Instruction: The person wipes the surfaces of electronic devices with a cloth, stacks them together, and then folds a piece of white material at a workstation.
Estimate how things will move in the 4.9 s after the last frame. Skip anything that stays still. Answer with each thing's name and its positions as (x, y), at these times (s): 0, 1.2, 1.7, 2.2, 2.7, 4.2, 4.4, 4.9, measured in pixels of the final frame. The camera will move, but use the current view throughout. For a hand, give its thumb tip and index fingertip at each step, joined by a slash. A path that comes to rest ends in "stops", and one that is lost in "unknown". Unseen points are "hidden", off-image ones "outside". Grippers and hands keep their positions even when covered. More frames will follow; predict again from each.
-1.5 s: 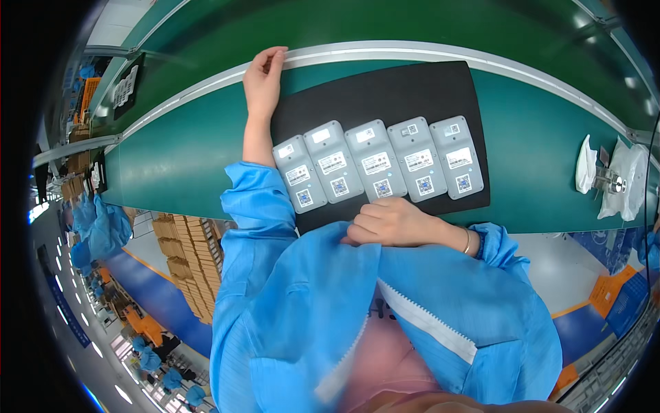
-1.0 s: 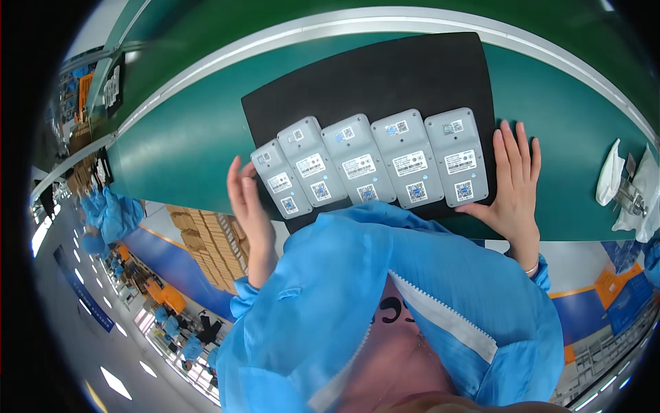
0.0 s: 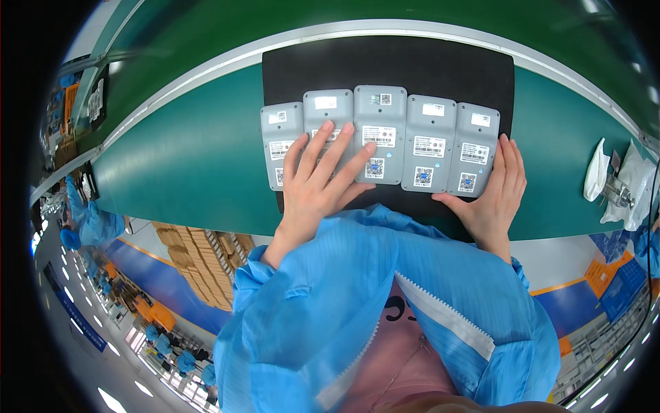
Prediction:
left hand: (371, 188)/(370, 150) (379, 192)/(398, 178) (381, 191)/(399, 177) (368, 190)/(384, 184) (383, 203)/(401, 171) (255, 217)/(261, 153) (253, 212)/(260, 150) (230, 206)/(240, 152)
right hand: (435, 194)/(499, 142) (404, 93)/(390, 91) (409, 88)/(369, 59) (552, 59)/(553, 54) (440, 208)/(475, 128) (533, 114)/(532, 94) (525, 90)/(523, 81) (522, 77)/(526, 59)

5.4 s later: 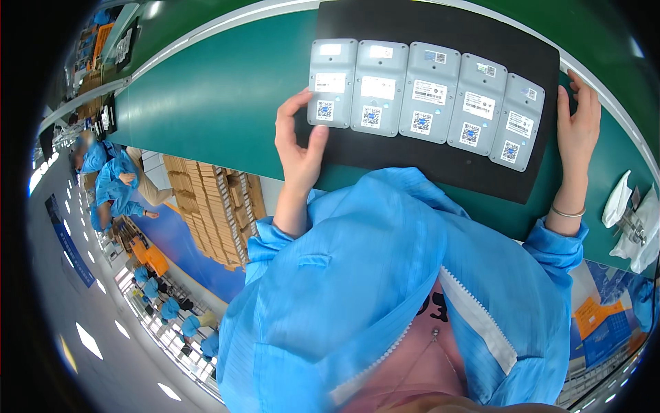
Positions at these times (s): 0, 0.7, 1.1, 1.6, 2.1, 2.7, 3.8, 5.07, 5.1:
grey and white card terminal: (378, 88) (378, 88) (378, 88) (386, 85) (404, 128) (391, 98) (412, 133) (414, 144) (415, 146)
white wiping cloth: (617, 200) (617, 200) (617, 200) (617, 200) (617, 200) (618, 196) (455, 180) (413, 177) (418, 177)
left hand: (325, 124)/(308, 95) (380, 141)/(364, 99) (385, 145)/(371, 101) (380, 136)/(365, 93) (337, 67)/(435, 81) (331, 53)/(438, 71) (349, 86)/(437, 82) (373, 102)/(449, 115) (377, 105)/(450, 119)
right hand: (563, 89)/(569, 71) (586, 88)/(588, 75) (534, 96)/(564, 57) (401, 140)/(415, 36) (402, 193)/(437, 66) (610, 204)/(615, 212) (459, 192)/(451, 185) (429, 185)/(417, 176) (434, 188)/(422, 178)

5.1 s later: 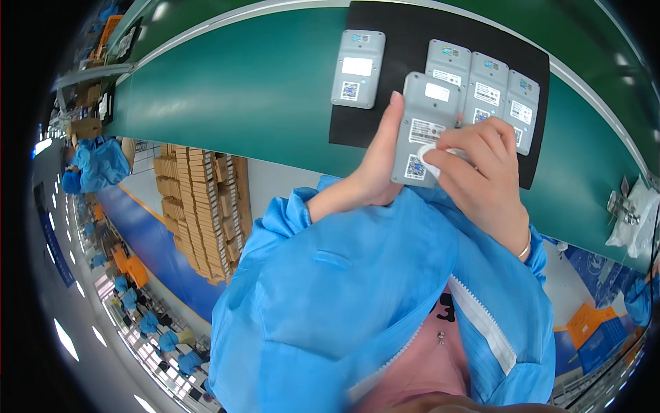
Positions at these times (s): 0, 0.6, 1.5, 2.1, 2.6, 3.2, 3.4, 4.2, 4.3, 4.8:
black foam mat: (443, 85) (443, 85) (443, 85) (443, 85) (437, 91) (452, 117) (442, 92) (438, 79) stops
grey and white card terminal: (357, 68) (357, 68) (357, 68) (357, 68) (357, 68) (357, 68) (357, 68) (357, 68) (374, 51) (355, 54)
grey and white card terminal: (427, 129) (402, 103) (397, 63) stops
grey and white card terminal: (521, 113) (521, 113) (521, 113) (521, 113) (521, 113) (521, 113) (521, 113) (521, 113) (518, 105) (523, 96)
white wiping cloth: (431, 156) (586, 174) (594, 195) stops
left hand: (393, 91)/(455, 110) (354, 66)/(431, 83) (376, 51)/(363, 13) (302, 87)/(282, 61) (311, 129)/(320, 93) unknown
right hand: (443, 170)/(435, 157) (590, 177)/(591, 170) (550, 143)/(563, 133) (545, 150)/(548, 127) (547, 149)/(539, 127) (550, 142)/(544, 122) (548, 138)/(542, 119) (529, 141)/(532, 107) (508, 142)/(521, 103) (499, 134)/(516, 92)

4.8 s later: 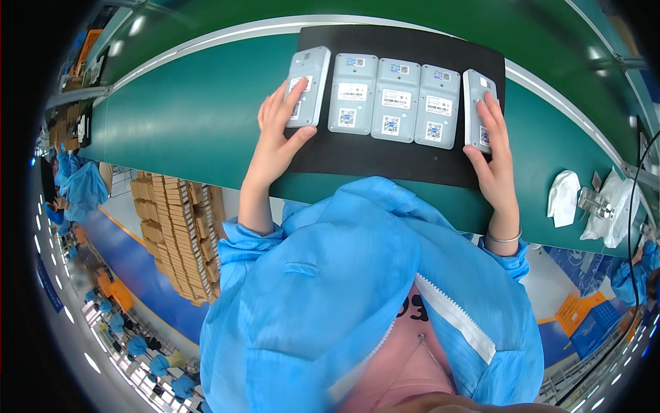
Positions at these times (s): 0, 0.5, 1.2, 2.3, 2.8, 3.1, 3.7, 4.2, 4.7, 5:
grey and white card terminal: (306, 88) (381, 76) (444, 72) (404, 122) (405, 120) (396, 105) (405, 83) (406, 91) (324, 82) (295, 85)
grey and white card terminal: (353, 94) (404, 107) hidden (397, 147) (400, 145) (392, 130) (399, 100) (398, 100) (324, 99) (302, 100)
grey and white card terminal: (396, 100) hidden hidden (388, 170) (393, 167) (384, 153) (388, 115) (388, 119) (322, 122) (303, 117)
grey and white card terminal: (437, 106) hidden hidden (383, 193) (385, 190) (376, 177) (376, 129) (379, 139) (322, 144) (308, 134)
grey and white card terminal: (480, 109) (459, 98) hidden (379, 212) (381, 211) (367, 201) (366, 146) (380, 155) (315, 164) (309, 151)
left hand: (316, 132)/(304, 85) (399, 139)/(397, 80) (448, 139)/(445, 77) (354, 161)/(376, 94) (353, 158)/(380, 92) (339, 137)/(357, 73) (310, 77)/(342, 56) (385, 154)/(359, 56) (300, 165)/(298, 83) (303, 163)/(265, 96)
right hand: (458, 147)/(474, 105) (448, 138)/(461, 91) (456, 91)/(456, 70) (380, 172)/(436, 108) (381, 172)/(437, 105) (388, 171)/(439, 97) (409, 181)/(449, 85) (401, 176)/(451, 96) (383, 145)/(416, 57) (409, 147)/(425, 103)

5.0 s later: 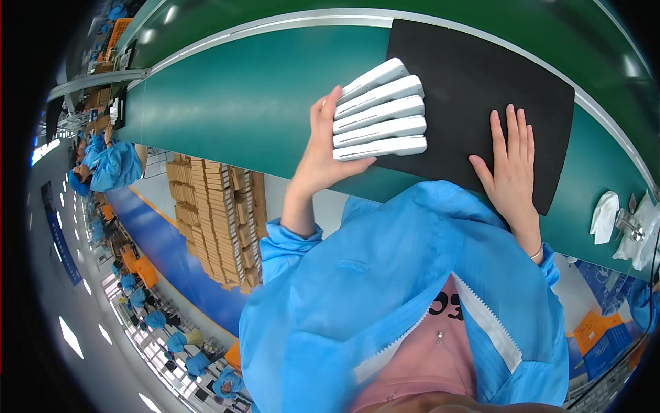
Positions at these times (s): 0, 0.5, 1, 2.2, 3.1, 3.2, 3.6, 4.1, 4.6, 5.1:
grey and white card terminal: (371, 80) (427, 92) (416, 100) (371, 86) (397, 84) stops
grey and white card terminal: (379, 96) (453, 95) (441, 96) stops
grey and white card terminal: (379, 114) (469, 107) (463, 108) (476, 119) stops
grey and white card terminal: (379, 131) (479, 117) (480, 123) (480, 123) (513, 142) stops
grey and white card terminal: (379, 149) (475, 151) (510, 139) (533, 159) (542, 156) stops
white wiping cloth: (604, 217) (604, 217) (604, 217) (604, 217) (604, 217) (604, 217) (608, 228) (601, 233) (612, 242) (626, 246)
left hand: (371, 159)/(337, 87) (443, 179)/(435, 108) (408, 150)/(423, 56) (371, 129)/(350, 62) (386, 133)/(374, 75) (380, 131)/(368, 73) (369, 124)/(363, 71) (368, 118)/(358, 67) (367, 115)/(357, 64) (380, 122)/(369, 70)
right hand: (474, 155)/(494, 114) (442, 185)/(506, 111) (492, 174)/(537, 114) (557, 169)/(576, 148) (554, 170)/(559, 147) (548, 165)/(555, 142) (602, 200)/(605, 197) (615, 259)/(614, 251) (635, 244)/(637, 240) (636, 248)/(642, 240)

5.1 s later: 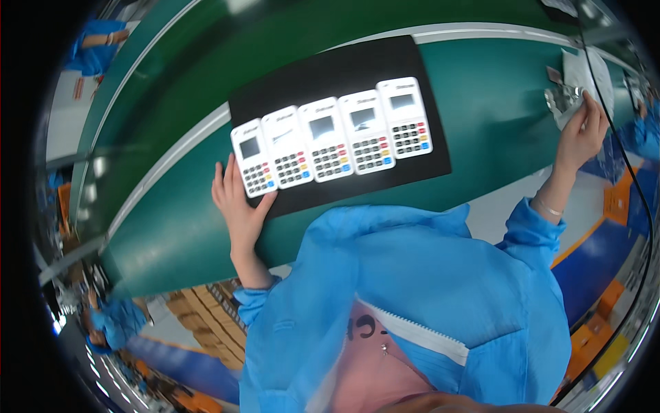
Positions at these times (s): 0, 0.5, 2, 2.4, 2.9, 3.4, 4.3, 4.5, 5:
black foam mat: (338, 122) (338, 122) (338, 122) (251, 152) (181, 137) (158, 105) (150, 105) stops
white wiping cloth: (570, 112) (429, 103) (526, 96) stops
left hand: (274, 190)/(238, 158) (276, 194)/(237, 161) (279, 190)/(237, 156) (250, 220)/(216, 212) (206, 173)/(168, 185) (161, 139)/(145, 145) (173, 170)/(175, 162) (174, 169)/(177, 161) (177, 168)/(184, 160)
right hand: (583, 103)/(583, 90) (387, 142)/(369, 128) (439, 118)/(425, 83) (351, 145)/(325, 122) (283, 171)/(268, 169) (255, 194)/(245, 190) outside outside outside

